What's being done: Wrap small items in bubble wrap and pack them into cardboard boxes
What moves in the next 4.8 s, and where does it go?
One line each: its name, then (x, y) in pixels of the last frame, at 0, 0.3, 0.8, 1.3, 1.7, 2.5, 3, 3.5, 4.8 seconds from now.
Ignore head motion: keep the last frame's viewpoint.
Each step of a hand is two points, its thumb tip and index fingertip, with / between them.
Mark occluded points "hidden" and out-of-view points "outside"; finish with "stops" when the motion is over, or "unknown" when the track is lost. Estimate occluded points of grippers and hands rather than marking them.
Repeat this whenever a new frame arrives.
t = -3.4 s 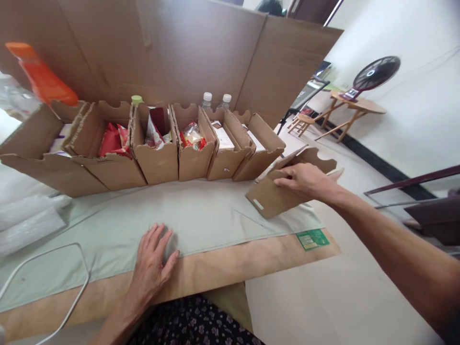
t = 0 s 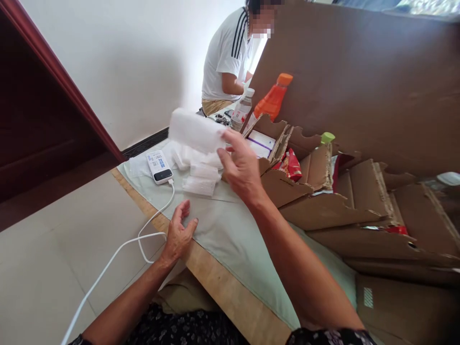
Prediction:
cardboard box with red snack packets: (410, 307) (410, 307) (410, 307) (410, 307) outside outside stops
bubble wrap sheet: (198, 132) (257, 233) (263, 302) (278, 291) (282, 299) (282, 299) (282, 299) (276, 294) (307, 286)
left hand: (195, 218)/(188, 201) (221, 246)/(214, 210) (281, 295)/(272, 267) (252, 266)/(246, 240) outside/(414, 330) (310, 248)/(303, 216) (285, 237)/(287, 218) (253, 291)/(263, 280) (280, 254)/(280, 257)
right hand: (218, 153)/(210, 137) (289, 251)/(284, 246) outside/(305, 295) outside outside (384, 344)/(386, 319) (344, 270)/(339, 255) outside/(325, 330) outside

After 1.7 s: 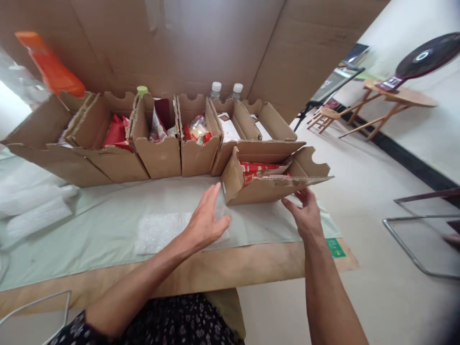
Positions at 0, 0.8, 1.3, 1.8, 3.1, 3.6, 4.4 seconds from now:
bubble wrap sheet: (172, 233) (172, 233) (172, 233) (176, 233) (175, 218) (172, 232) (162, 226)
left hand: (226, 220)/(222, 187) (164, 185)/(148, 166) (151, 190)/(146, 175) (151, 250)/(158, 233) (134, 210)/(140, 211) (134, 254)/(141, 259) (121, 248)/(127, 252)
right hand: (282, 199)/(296, 188) (219, 206)/(220, 191) (194, 181)/(190, 174) (210, 236)/(207, 225) (216, 219)/(219, 222) (218, 235)/(218, 236) (215, 223)/(203, 223)

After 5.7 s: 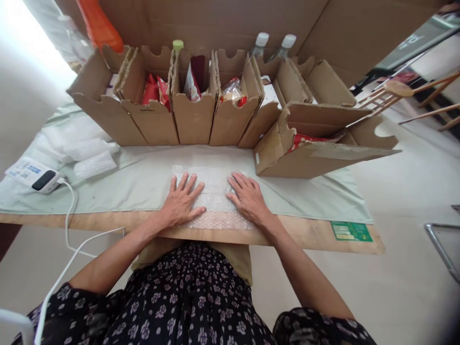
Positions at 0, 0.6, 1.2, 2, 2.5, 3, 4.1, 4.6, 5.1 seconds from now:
bubble wrap sheet: (214, 196) (215, 197) (221, 188) (217, 200) (239, 150) (210, 193) (210, 201) (214, 198) (230, 196)
left hand: (203, 207)/(202, 184) (184, 217)/(189, 210) (184, 193)/(184, 196) (182, 198)/(177, 186) (158, 169)/(138, 142) (170, 196)/(171, 184) (173, 190)/(174, 192) (197, 197)/(210, 192) (207, 205)/(211, 203)
right hand: (232, 193)/(230, 180) (257, 210)/(251, 213) (263, 180)/(260, 185) (253, 223)/(260, 210) (297, 188)/(333, 175) (248, 203)/(252, 192) (238, 204)/(239, 206) (226, 218)/(225, 200) (250, 212)/(245, 201)

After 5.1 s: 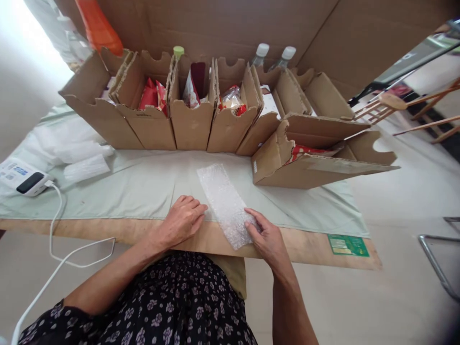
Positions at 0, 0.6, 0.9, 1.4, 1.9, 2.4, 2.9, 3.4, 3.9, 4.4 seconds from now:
cardboard box with red snack packets: (318, 155) (318, 155) (318, 155) (318, 155) (318, 155) (318, 155) (318, 155) (341, 150) (336, 153) (343, 149)
bubble wrap sheet: (226, 205) (218, 200) (217, 198) (216, 197) (213, 198) (217, 197) (232, 227) (278, 192) (329, 154) hidden
left hand: (202, 214)/(207, 212) (204, 220)/(209, 212) (205, 213)/(208, 197) (204, 210)/(210, 204) (203, 207)/(209, 203) (205, 205)/(204, 196) (227, 232)/(231, 232) (298, 175)/(314, 167) (292, 180)/(309, 180) (288, 179)/(314, 170)
right hand: (246, 223)/(242, 210) (249, 238)/(247, 221) (221, 231)/(214, 216) (226, 214)/(221, 206) (221, 210)/(216, 202) (219, 201)/(217, 196) (235, 234)/(233, 216) unknown

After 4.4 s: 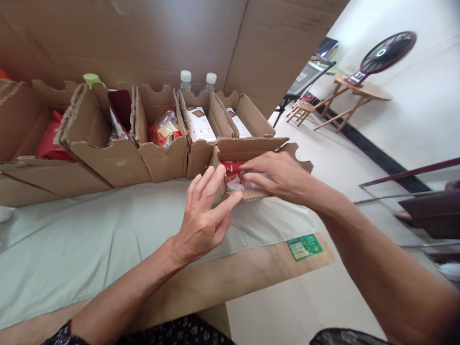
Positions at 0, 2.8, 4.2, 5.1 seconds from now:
cardboard box with red snack packets: (259, 172) (322, 178) (276, 146) (266, 141)
cardboard box with white carton: (246, 117) (246, 117) (245, 136) (254, 160)
left hand: (224, 207)/(241, 197) (276, 214)/(287, 184) (242, 154)/(248, 151) (206, 190)/(217, 171)

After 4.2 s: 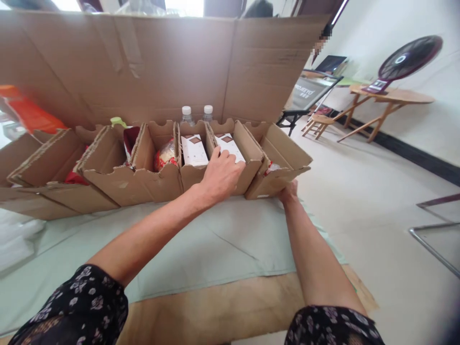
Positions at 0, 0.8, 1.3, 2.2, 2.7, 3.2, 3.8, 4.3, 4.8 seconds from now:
cardboard box with red snack packets: (277, 163) (264, 158) stops
cardboard box with white carton: (236, 156) (239, 178) (308, 281) (173, 200) stops
bubble wrap sheet: hidden outside outside outside outside (120, 290) (101, 287) (93, 284) (85, 268)
left hand: (231, 172)/(238, 170) (201, 208)/(212, 189) (214, 290)/(224, 237) (103, 285)/(112, 258) (103, 295)/(109, 288) (78, 324)/(108, 275) (64, 276)/(69, 269) (50, 280)/(63, 269) (13, 281)/(26, 273)
right hand: (283, 165)/(276, 170) (247, 215)/(245, 211) outside/(335, 313) (114, 275)/(109, 271) outside (132, 273)/(141, 260) (152, 341)/(156, 340) (116, 306)/(122, 295) (110, 258)/(119, 253)

